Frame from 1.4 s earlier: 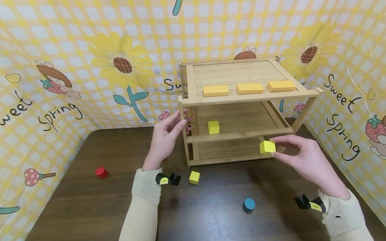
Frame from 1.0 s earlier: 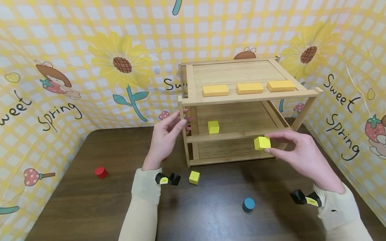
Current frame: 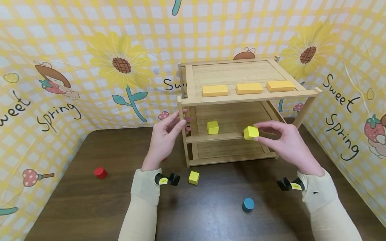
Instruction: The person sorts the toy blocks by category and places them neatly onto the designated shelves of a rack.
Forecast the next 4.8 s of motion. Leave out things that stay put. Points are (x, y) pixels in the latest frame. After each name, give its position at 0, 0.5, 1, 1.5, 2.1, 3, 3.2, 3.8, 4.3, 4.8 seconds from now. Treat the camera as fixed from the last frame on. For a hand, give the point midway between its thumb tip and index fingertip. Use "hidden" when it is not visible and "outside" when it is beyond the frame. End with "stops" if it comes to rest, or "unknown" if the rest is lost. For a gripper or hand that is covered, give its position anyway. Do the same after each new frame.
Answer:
yellow cube: (251, 133) (248, 128) (243, 126) (241, 125) stops
right hand: (247, 132) (244, 128) (239, 125) (236, 123) (235, 123) (237, 126) (235, 128) (223, 140) (209, 150) (196, 161)

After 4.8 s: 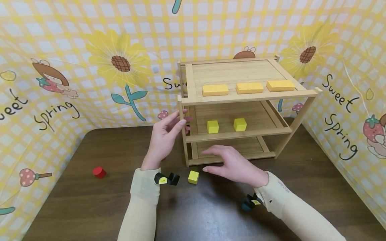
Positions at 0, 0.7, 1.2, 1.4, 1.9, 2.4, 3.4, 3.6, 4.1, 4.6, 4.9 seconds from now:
yellow cube: (193, 177) (193, 177) (193, 177) (193, 178) (194, 177) (197, 176) (203, 173) (204, 172) (207, 169) (213, 163) (219, 157)
right hand: (196, 160) (189, 170) (188, 177) (188, 178) (189, 176) (192, 175) (198, 172) (199, 171) (202, 169) (209, 162) (214, 157)

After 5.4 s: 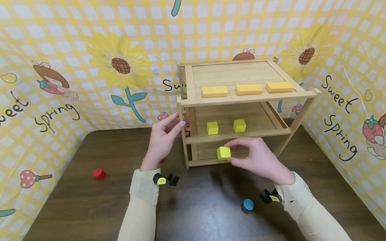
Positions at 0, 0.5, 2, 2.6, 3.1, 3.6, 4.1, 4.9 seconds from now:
yellow cube: (224, 153) (233, 146) (262, 133) (267, 127) (268, 124) (266, 123) stops
right hand: (220, 152) (230, 146) (259, 134) (264, 128) (264, 124) (262, 123) (261, 121) (263, 119)

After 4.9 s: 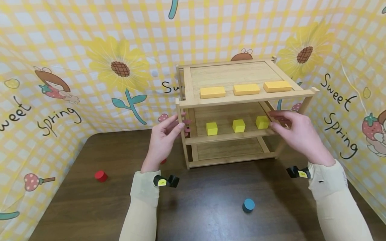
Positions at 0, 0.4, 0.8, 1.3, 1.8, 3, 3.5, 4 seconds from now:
right hand: (262, 118) (282, 114) (303, 109) (294, 119) (285, 129) (253, 155) (238, 181) (237, 202)

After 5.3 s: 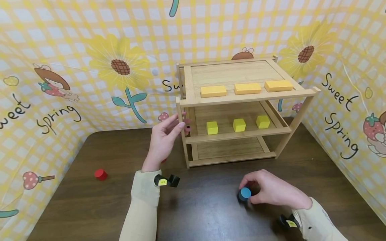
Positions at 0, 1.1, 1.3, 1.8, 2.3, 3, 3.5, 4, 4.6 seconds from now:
blue cylinder block: (244, 195) (238, 179) (237, 175) (235, 167) (232, 165) (229, 163) (227, 162) (223, 163) (217, 160)
right hand: (238, 194) (231, 178) (229, 174) (226, 166) (224, 164) (221, 162) (219, 161) (215, 162) (210, 159)

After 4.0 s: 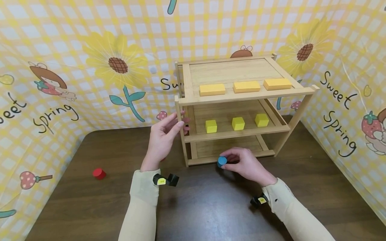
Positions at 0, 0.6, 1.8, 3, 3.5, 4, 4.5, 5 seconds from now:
blue cylinder block: (222, 162) (216, 159) (212, 151) stops
right hand: (214, 160) (209, 158) (205, 150) (234, 147) (301, 115) (300, 103) (291, 103) (291, 105)

